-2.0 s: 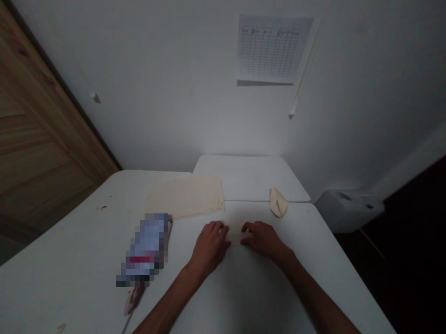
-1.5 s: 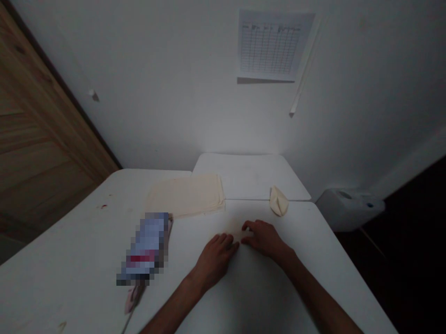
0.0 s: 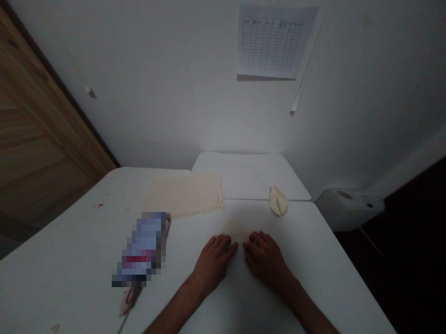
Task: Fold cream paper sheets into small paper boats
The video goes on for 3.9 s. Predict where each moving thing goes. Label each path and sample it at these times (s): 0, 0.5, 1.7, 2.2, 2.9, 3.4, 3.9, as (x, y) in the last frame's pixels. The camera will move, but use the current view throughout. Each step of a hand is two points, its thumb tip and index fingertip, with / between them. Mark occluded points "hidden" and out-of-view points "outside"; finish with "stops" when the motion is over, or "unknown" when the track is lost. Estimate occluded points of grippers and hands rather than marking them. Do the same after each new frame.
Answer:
left hand: (226, 254)/(238, 246) (225, 254)/(235, 245) (204, 258)/(208, 248) (219, 261)/(227, 241) (223, 265)/(224, 238) (224, 265)/(226, 238) (234, 270)/(235, 240)
right hand: (249, 250)/(245, 249) (246, 251)/(242, 249) (238, 249)/(232, 247) (238, 250)/(233, 248) (266, 250)/(260, 242) (250, 260)/(241, 240) (249, 261)/(241, 239)

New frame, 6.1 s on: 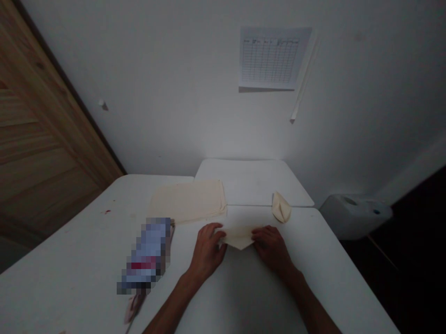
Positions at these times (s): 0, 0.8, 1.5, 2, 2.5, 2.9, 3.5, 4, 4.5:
partly folded cream paper sheet: (240, 238) (239, 247) (234, 244) stops
left hand: (222, 244)/(226, 237) (226, 255)/(234, 252) (224, 255)/(227, 258) (226, 251)/(228, 257) (225, 251)/(227, 244) (218, 250)/(222, 242) (217, 247)/(221, 242) (216, 260)/(224, 258) (212, 262)/(219, 252)
right hand: (256, 241)/(253, 241) (249, 249)/(244, 244) (240, 251)/(236, 250) (238, 252)/(233, 254) (238, 261)/(228, 258) (237, 261)/(228, 259) (238, 262)/(224, 257) stops

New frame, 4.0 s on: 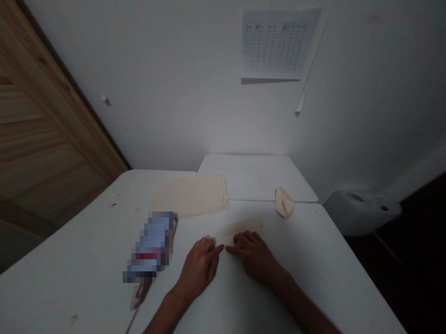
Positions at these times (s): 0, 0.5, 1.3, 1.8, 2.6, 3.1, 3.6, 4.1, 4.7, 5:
left hand: (218, 253)/(226, 251) (214, 255)/(221, 245) (213, 256)/(221, 246) (218, 257)/(227, 248) (213, 256)/(220, 244) (220, 258)/(231, 249) (220, 257)/(227, 252) (216, 251)/(224, 245) (257, 254)/(253, 246) (259, 251)/(255, 246)
right hand: (239, 255)/(225, 249) (239, 255)/(226, 249) (239, 254)/(227, 250) (239, 253)/(230, 253) (239, 254)/(230, 253) (239, 252)/(228, 251) (260, 232)/(254, 220) (258, 228)/(255, 216) stops

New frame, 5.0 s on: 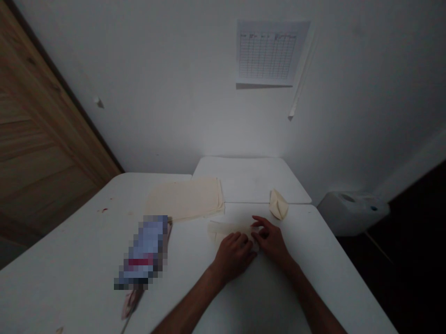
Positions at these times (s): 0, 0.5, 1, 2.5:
left hand: (254, 253)/(250, 249) (251, 250)/(251, 247) (254, 246)/(250, 251) (246, 249)/(252, 252)
right hand: (254, 233)/(252, 218) (255, 231)/(256, 215) (269, 241)/(263, 235) (265, 253)/(256, 245)

